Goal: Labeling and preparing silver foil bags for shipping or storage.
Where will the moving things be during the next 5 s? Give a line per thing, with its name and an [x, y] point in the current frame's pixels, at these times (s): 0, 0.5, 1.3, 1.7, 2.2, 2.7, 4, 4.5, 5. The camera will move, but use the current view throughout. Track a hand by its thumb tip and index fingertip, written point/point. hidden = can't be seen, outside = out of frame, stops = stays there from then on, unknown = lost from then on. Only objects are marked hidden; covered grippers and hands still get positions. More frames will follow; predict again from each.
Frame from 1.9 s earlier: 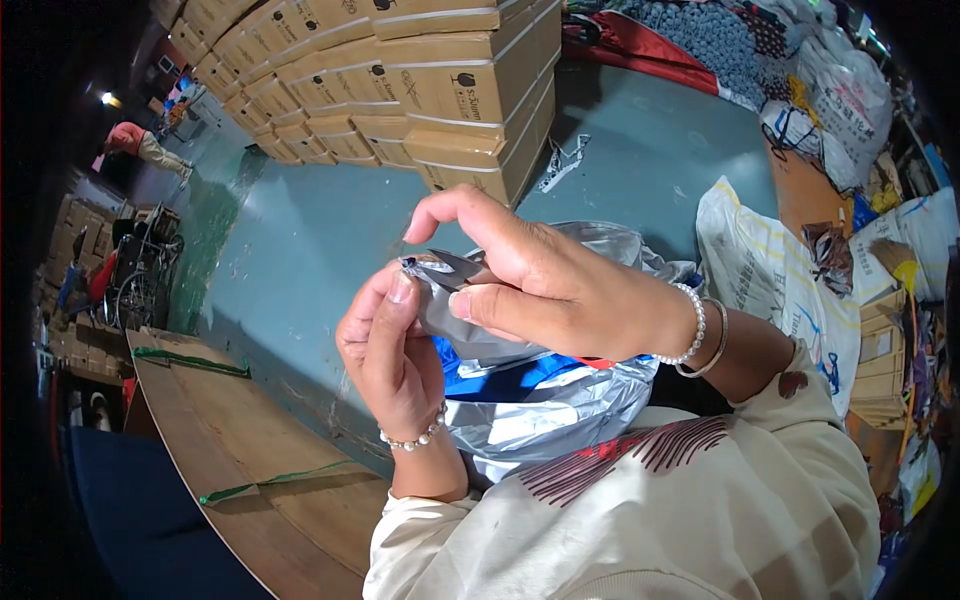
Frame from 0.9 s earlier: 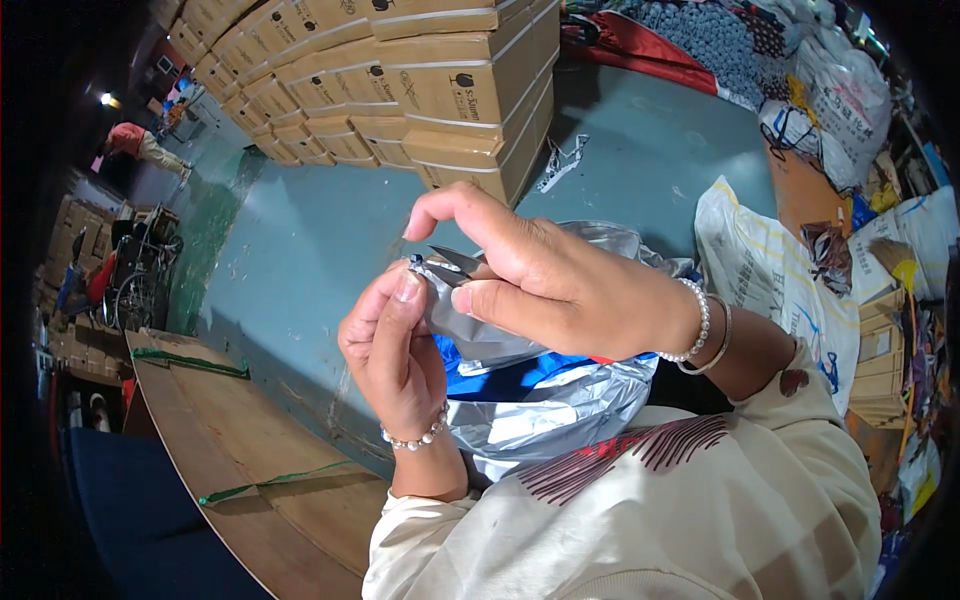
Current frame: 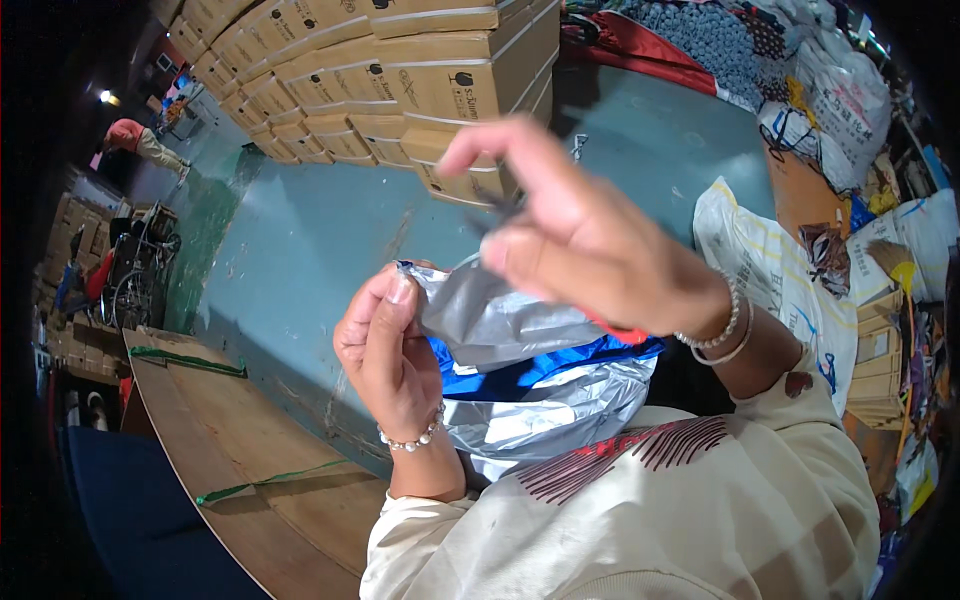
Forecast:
silver and blue foil fabric: [525, 348] [526, 368] [528, 361] [529, 362] [530, 354] [530, 359] [530, 356] [534, 360] [529, 364]
red-handled thread snips: [540, 267] [489, 282] [501, 275] [494, 281] [548, 296] [539, 298] [544, 298] [529, 309] [522, 298]
right hand: [509, 253]/[458, 176] [491, 311]/[437, 247] [491, 295]/[444, 227] [498, 308]/[443, 242] [505, 270]/[464, 194] [500, 285]/[456, 208] [505, 281]/[462, 210] [502, 294]/[452, 228] [502, 304]/[451, 239]

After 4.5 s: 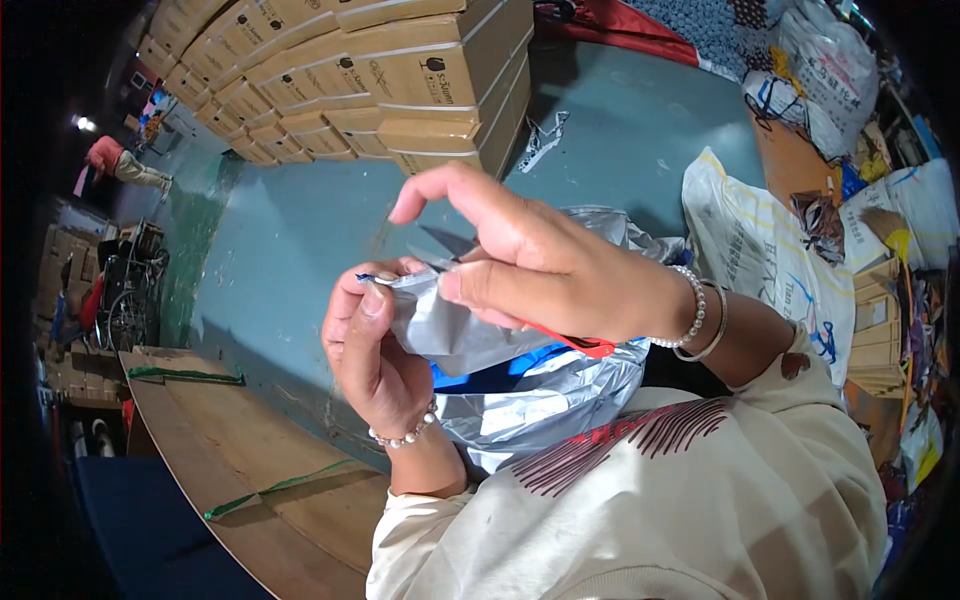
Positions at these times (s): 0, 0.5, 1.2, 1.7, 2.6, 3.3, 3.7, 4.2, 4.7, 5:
red-handled thread snips: [502, 300] [494, 289] [487, 290] [533, 257] [535, 276] [530, 300] [500, 301] [517, 273] [491, 295] [488, 296]
left hand: [369, 302]/[385, 281] [363, 299]/[380, 278] [350, 301]/[372, 275] [339, 302]/[362, 281] [345, 303]/[364, 279] [341, 306]/[361, 279] [347, 303]/[365, 270] [350, 304]/[370, 273] [342, 310]/[364, 281] [342, 308]/[365, 283]
right hand: [471, 286]/[413, 221] [473, 297]/[414, 233] [474, 302]/[413, 237] [499, 236]/[451, 147] [488, 255]/[440, 173] [495, 272]/[442, 200] [472, 301]/[417, 246] [477, 253]/[433, 178] [474, 309]/[418, 246] [469, 313]/[414, 250]

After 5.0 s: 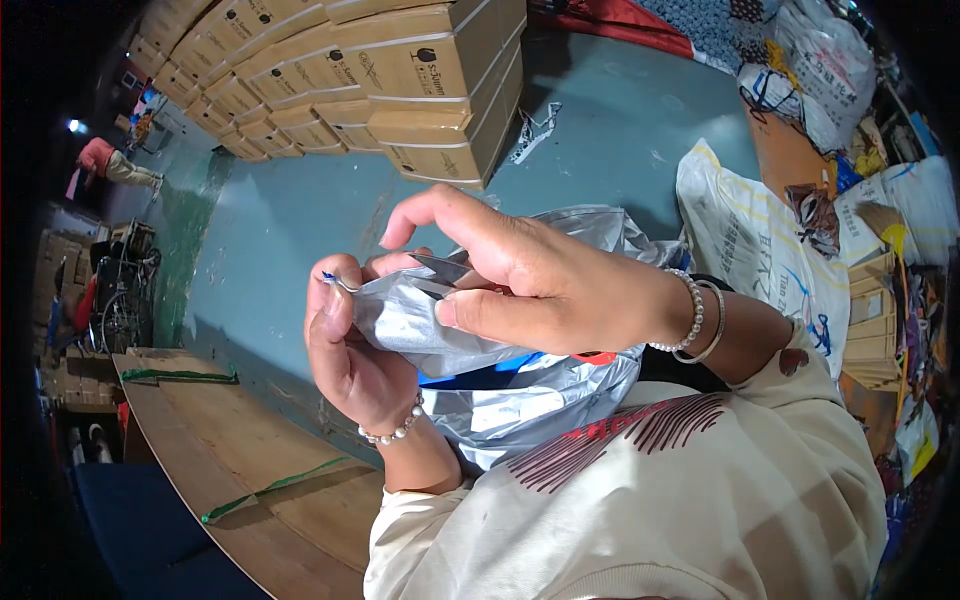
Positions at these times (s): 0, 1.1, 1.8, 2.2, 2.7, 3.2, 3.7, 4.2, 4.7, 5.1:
silver and blue foil fabric: [498, 361] [490, 350] [497, 386] [483, 338] [504, 349] [501, 343] [502, 346] [507, 351] [524, 404] [502, 348]
red-handled thread snips: [483, 292] [503, 204] [550, 307] [671, 389] [426, 224] [436, 205] [407, 156] [416, 192] [480, 355] [559, 448]
left hand: [331, 306]/[354, 279] [332, 325]/[327, 298] [396, 316]/[372, 308] [295, 326]/[271, 316] [338, 314]/[314, 286] [358, 300]/[341, 278] [352, 293]/[334, 258] [371, 302]/[358, 271] [445, 396]/[449, 371] [495, 460]/[519, 454]
right hand: [464, 310]/[405, 245] [475, 259]/[441, 242] [524, 325]/[515, 329] [655, 399]/[650, 403] [386, 286]/[369, 267] [408, 243]/[411, 224] [364, 250]/[377, 247] [377, 252]/[400, 247] [477, 375]/[492, 347] [559, 446]/[563, 432]

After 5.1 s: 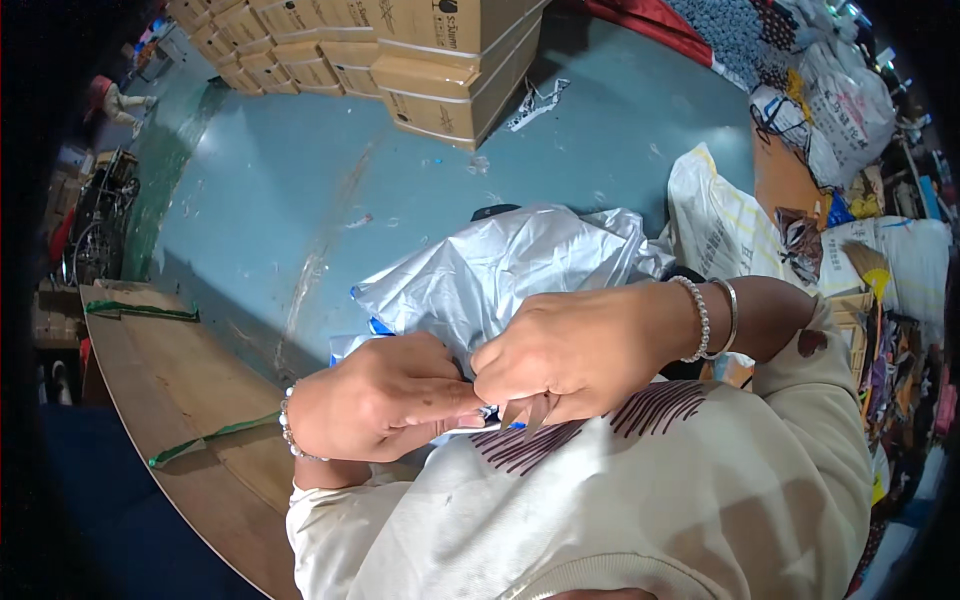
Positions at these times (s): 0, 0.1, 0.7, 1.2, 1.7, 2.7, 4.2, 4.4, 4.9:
silver and blue foil fabric: [480, 292] [482, 299] [489, 344] [481, 323] [468, 318] [473, 312] [482, 304] [479, 315] [482, 297]
red-handled thread snips: [528, 408] [536, 413] [506, 264] [530, 263] [530, 288] [506, 204] [542, 229] [514, 238] [607, 167]
left hand: [458, 415]/[485, 410] [461, 420]/[489, 415] [478, 345]/[458, 239] [420, 298]/[350, 206] [478, 319]/[450, 184] [393, 284]/[374, 257] [370, 283]/[347, 266] [373, 293]/[354, 270] [349, 290]/[338, 260]
right hand: [528, 407]/[535, 391] [533, 414]/[543, 396] [468, 281]/[501, 260] [515, 251]/[519, 239] [533, 254]/[516, 250] [479, 240]/[464, 224] [513, 227]/[499, 209] [490, 242]/[493, 230] [583, 175]/[601, 171]

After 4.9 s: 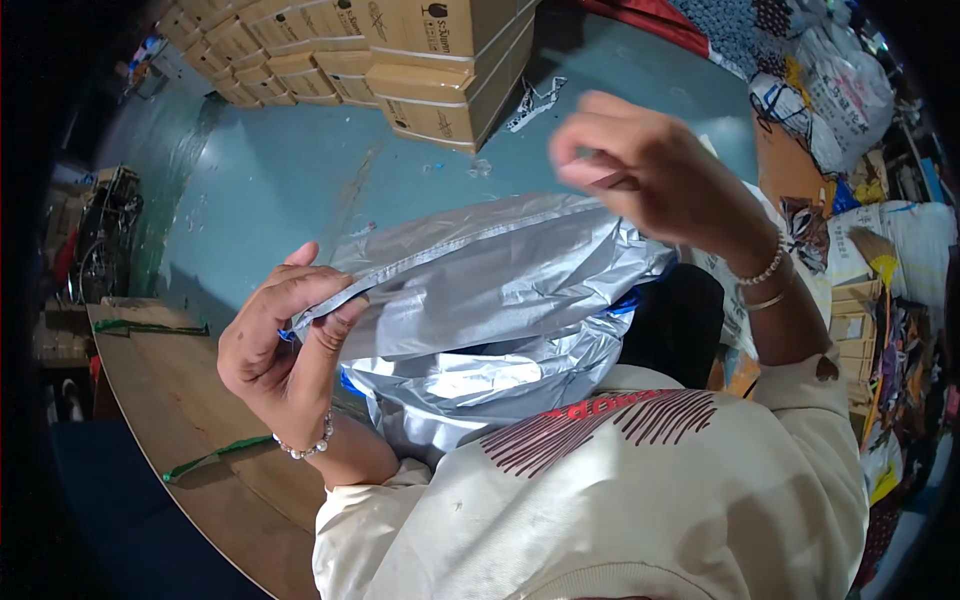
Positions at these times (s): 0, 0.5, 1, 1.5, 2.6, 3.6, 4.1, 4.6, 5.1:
silver and blue foil fabric: [487, 315] [486, 345] [489, 328] [496, 325] [517, 324] [527, 326] [544, 319] [538, 320] [502, 331]
red-handled thread snips: [612, 175] [479, 258] [536, 162] [544, 224] [605, 208] [619, 211] [640, 231] [636, 194] [591, 255]
left hand: [354, 311]/[341, 283] [375, 316]/[337, 266] [381, 297]/[350, 271] [371, 303]/[347, 289] [322, 362]/[308, 348] [328, 335]/[322, 329] [375, 360]/[359, 360] [346, 393]/[336, 383] [333, 308]/[322, 292]
right hand: [588, 184]/[606, 180] [455, 265]/[459, 254] [458, 231]/[470, 215] [510, 220]/[527, 211] [567, 219]/[548, 205] [561, 236]/[581, 221] [591, 227]/[607, 233] [615, 204]/[606, 179] [561, 255]/[562, 240]

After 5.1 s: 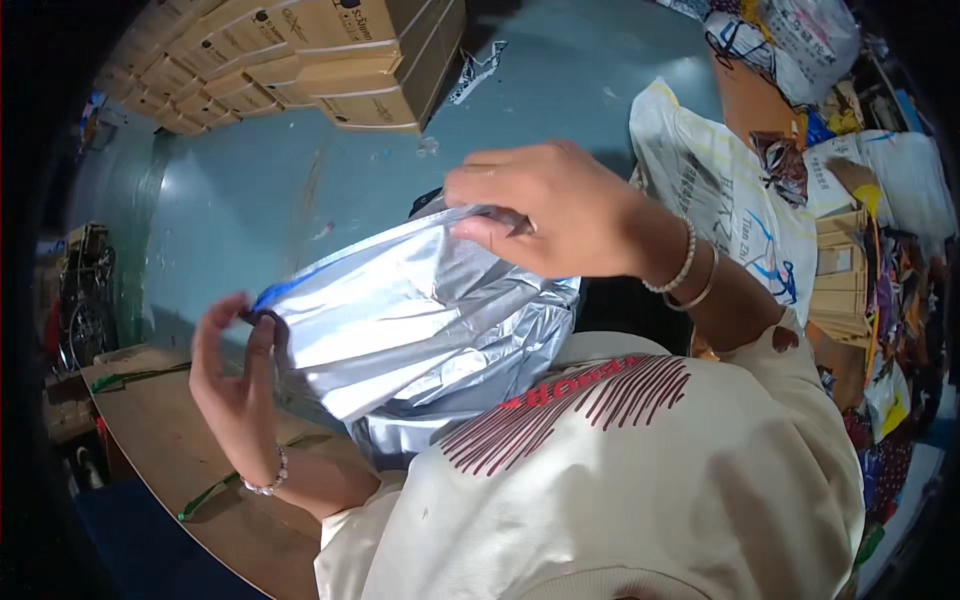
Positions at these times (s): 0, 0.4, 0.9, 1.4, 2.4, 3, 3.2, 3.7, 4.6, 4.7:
silver and blue foil fabric: [427, 322] [447, 324] [457, 323] [457, 319] [479, 311] [533, 281] [550, 261] [571, 278] [536, 265] [536, 266]
red-handled thread snips: [513, 222] [530, 255] [506, 210] [507, 225] [568, 167] [547, 136] [607, 144] [644, 174] [701, 226] [703, 227]
left hand: [263, 331]/[252, 317] [419, 289]/[400, 249] [413, 289]/[400, 279] [414, 291]/[403, 281] [405, 260]/[387, 281] [436, 256]/[410, 285] [442, 257]/[414, 284] [441, 307]/[460, 289] [442, 307]/[452, 276] [442, 309]/[452, 276]
right hand: [480, 228]/[477, 212] [494, 238]/[491, 228] [477, 228]/[472, 224] [477, 225]/[479, 228] [460, 217]/[476, 206] [468, 219]/[484, 196] [499, 222]/[510, 200] [570, 241]/[586, 243] [613, 243]/[630, 245] [615, 242]/[633, 244]

